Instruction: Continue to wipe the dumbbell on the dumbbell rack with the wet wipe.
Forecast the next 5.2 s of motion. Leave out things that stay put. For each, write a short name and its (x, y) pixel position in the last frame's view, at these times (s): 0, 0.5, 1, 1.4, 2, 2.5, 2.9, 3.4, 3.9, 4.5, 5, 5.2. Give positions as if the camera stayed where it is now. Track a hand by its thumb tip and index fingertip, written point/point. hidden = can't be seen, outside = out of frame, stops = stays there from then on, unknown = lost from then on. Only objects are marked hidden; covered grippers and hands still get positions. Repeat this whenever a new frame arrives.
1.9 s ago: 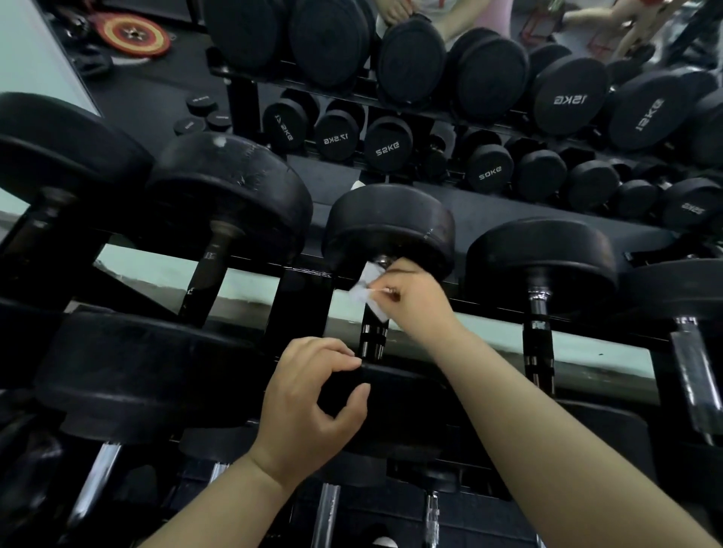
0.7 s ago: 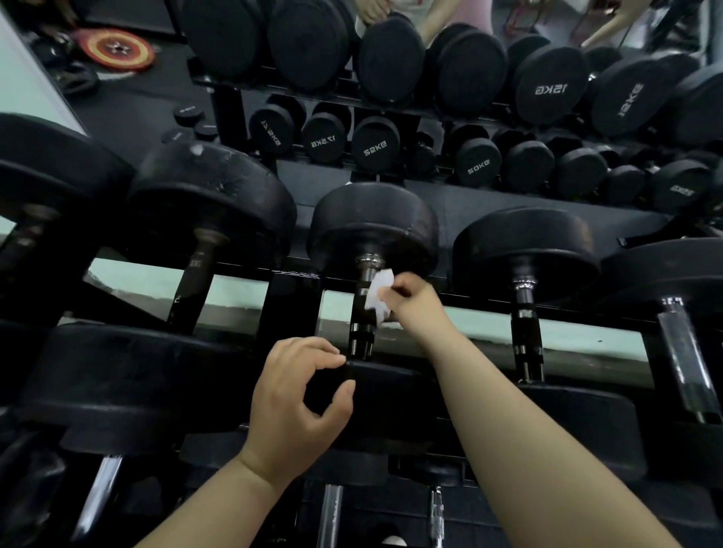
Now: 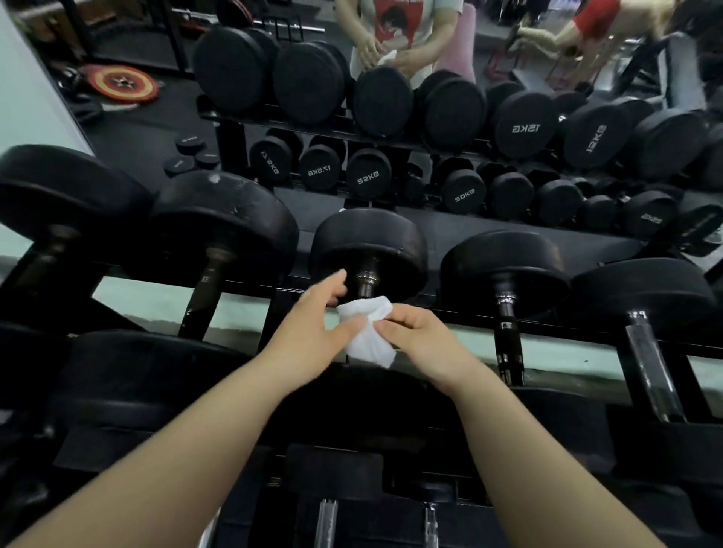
white wet wipe: (368, 330) (329, 314) (359, 314) (349, 309) (347, 339) (343, 326) (370, 341) (374, 361) (341, 344) (334, 319) (291, 348) (231, 365)
left hand: (360, 313)/(353, 271) (319, 306)/(320, 308) (364, 323)/(363, 323) (351, 316)/(356, 311) (351, 346)/(347, 343) (342, 332)/(348, 325) (343, 334)/(363, 319) (339, 343)/(359, 339) (336, 337)/(346, 333) (314, 301)/(331, 299) (260, 323)/(273, 326) (168, 344)/(166, 348)
right hand: (370, 321)/(358, 321) (407, 352)/(384, 373) (407, 357)/(385, 378) (408, 361)/(385, 381) (407, 362)/(383, 379) (405, 357)/(382, 379) (407, 365)/(381, 379) (404, 364)/(383, 380) (402, 364)/(380, 379) (401, 360)/(384, 362) (305, 339)/(299, 331) (256, 338)/(248, 341)

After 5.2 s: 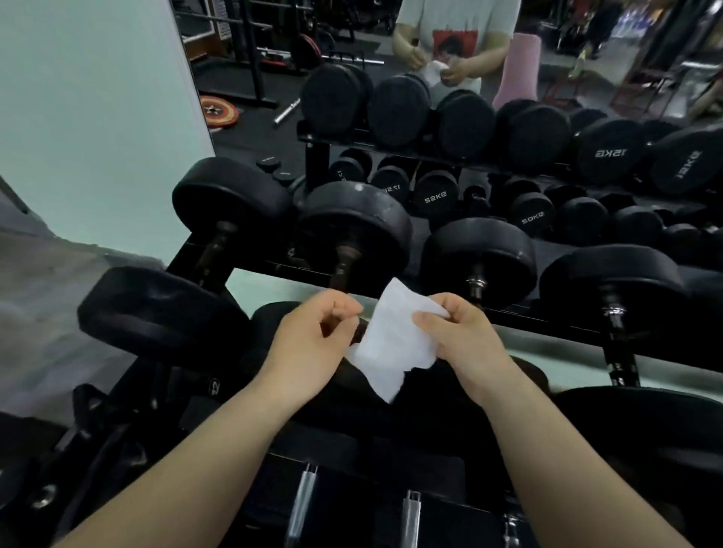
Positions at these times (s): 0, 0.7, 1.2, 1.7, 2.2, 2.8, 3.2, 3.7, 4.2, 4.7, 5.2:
white wet wipe: (395, 337) (351, 278) (322, 275) (331, 266) (327, 265) (344, 278) (346, 274) (343, 290) (325, 273) (294, 277) (327, 267)
left hand: (353, 312)/(368, 312) (288, 307)/(298, 304) (286, 307)/(294, 295) (285, 308)/(295, 295) (285, 308)/(294, 294) (285, 308)/(294, 295) (285, 309)/(297, 295) (283, 308)/(296, 295) (304, 275)/(300, 232) (292, 268)/(280, 269) (328, 270)/(334, 264)
right hand: (413, 317)/(415, 316) (367, 255)/(359, 253) (313, 289)/(320, 284) (333, 266)/(338, 280) (319, 260)/(329, 271) (338, 273)/(337, 276) (340, 263)/(340, 271) (335, 286)/(340, 298) (336, 269)/(330, 266) (352, 292)/(339, 300) (356, 298)/(340, 303)

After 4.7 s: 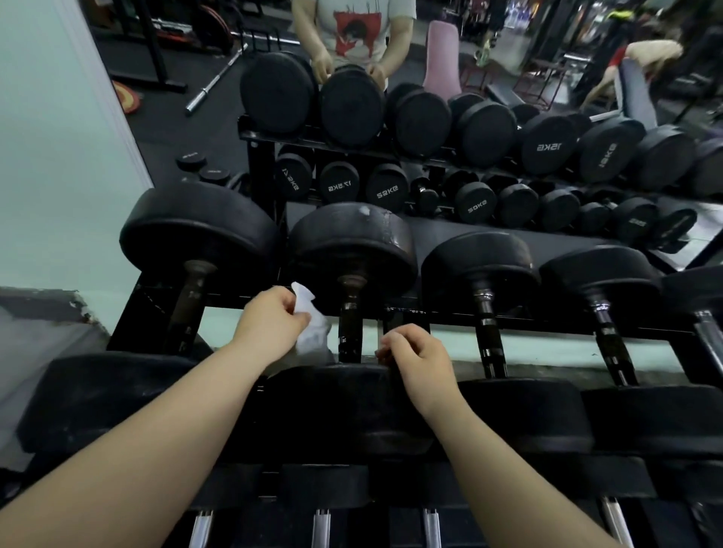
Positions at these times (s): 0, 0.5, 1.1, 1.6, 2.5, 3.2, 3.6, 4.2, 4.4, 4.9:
white wet wipe: (310, 322) (336, 300) (334, 324) (329, 329) (368, 331) (365, 345) (325, 339) (290, 348) (246, 357) (244, 308)
left hand: (303, 309)/(294, 316) (340, 304)/(343, 294) (344, 331)/(344, 333) (337, 320)/(346, 322) (332, 337)/(353, 306) (325, 344)/(352, 321) (327, 332)/(345, 330) (270, 346)/(282, 333) (217, 356)/(224, 351) (81, 354)/(114, 345)
right hand: (386, 333)/(377, 346) (392, 340)/(377, 348) (392, 342)/(377, 354) (392, 343)/(379, 357) (392, 341)/(381, 355) (394, 343)/(382, 357) (394, 343)/(383, 358) (312, 341)/(305, 302) (260, 348)/(249, 341) (257, 292)/(242, 285)

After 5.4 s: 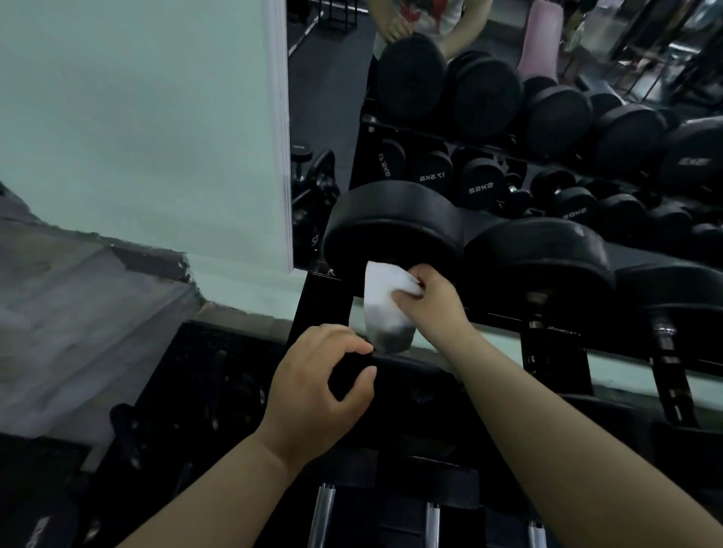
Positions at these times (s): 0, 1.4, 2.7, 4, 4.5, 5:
white wet wipe: (387, 303) (371, 287) (393, 300) (347, 309) (357, 307) (367, 305)
left hand: (371, 360)/(371, 344) (364, 361)/(370, 345) (365, 363)/(373, 346) (335, 280)/(331, 287) (357, 284)/(361, 287) (372, 333)/(377, 321)
right hand: (396, 286)/(399, 276) (370, 295)/(368, 298) (394, 288)/(387, 288) (404, 298)/(398, 307) (425, 324)/(414, 343) (425, 329)/(413, 350)

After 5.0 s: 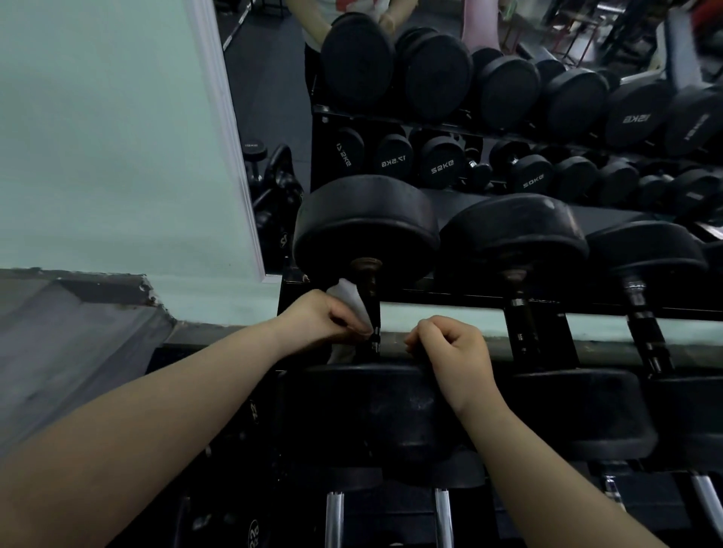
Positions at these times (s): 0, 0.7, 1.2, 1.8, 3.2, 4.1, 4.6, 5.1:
white wet wipe: (350, 307) (353, 310) (334, 314) (347, 324) (335, 312) (190, 484) outside outside
left hand: (359, 337)/(363, 323) (371, 289)/(373, 282) (326, 275)/(344, 287) (349, 300)/(357, 305) (347, 306)/(355, 283) (166, 439)/(153, 441) outside outside
right hand: (414, 325)/(406, 350) (417, 328)/(409, 352) (420, 327)/(411, 351) (420, 329)/(410, 350) (419, 327)/(410, 350) (406, 354)/(406, 329) outside outside

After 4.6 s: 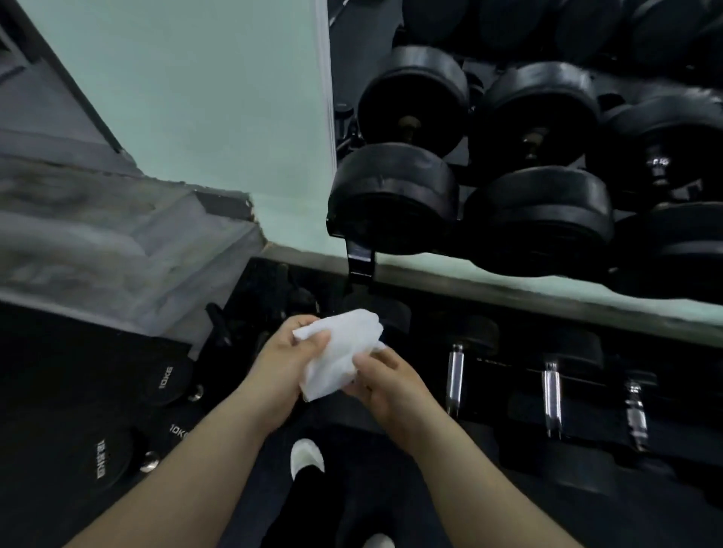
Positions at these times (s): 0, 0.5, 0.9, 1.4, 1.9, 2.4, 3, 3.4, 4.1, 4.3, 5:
white wet wipe: (338, 351) (387, 404) (377, 369) (361, 367) (357, 350) (359, 342) (357, 365) (368, 350) (369, 372) (368, 364) (347, 373)
left hand: (327, 326)/(332, 328) (341, 392)/(347, 394) (350, 398)/(350, 389) (348, 397)/(345, 393) (344, 396)/(344, 389) (344, 394)/(345, 391) (344, 395)/(345, 389) (343, 394)/(346, 389) (343, 395)/(346, 389) (342, 395)/(346, 391) (348, 358)/(343, 360)
right hand: (344, 356)/(337, 347) (402, 392)/(396, 388) (387, 364)/(381, 359) (368, 354)/(359, 347) (356, 356)/(359, 351) (359, 351)/(359, 346) (359, 367)/(357, 363) (372, 350)/(367, 348) (371, 365)/(367, 368) (372, 358)/(368, 363) (359, 368)/(356, 370)

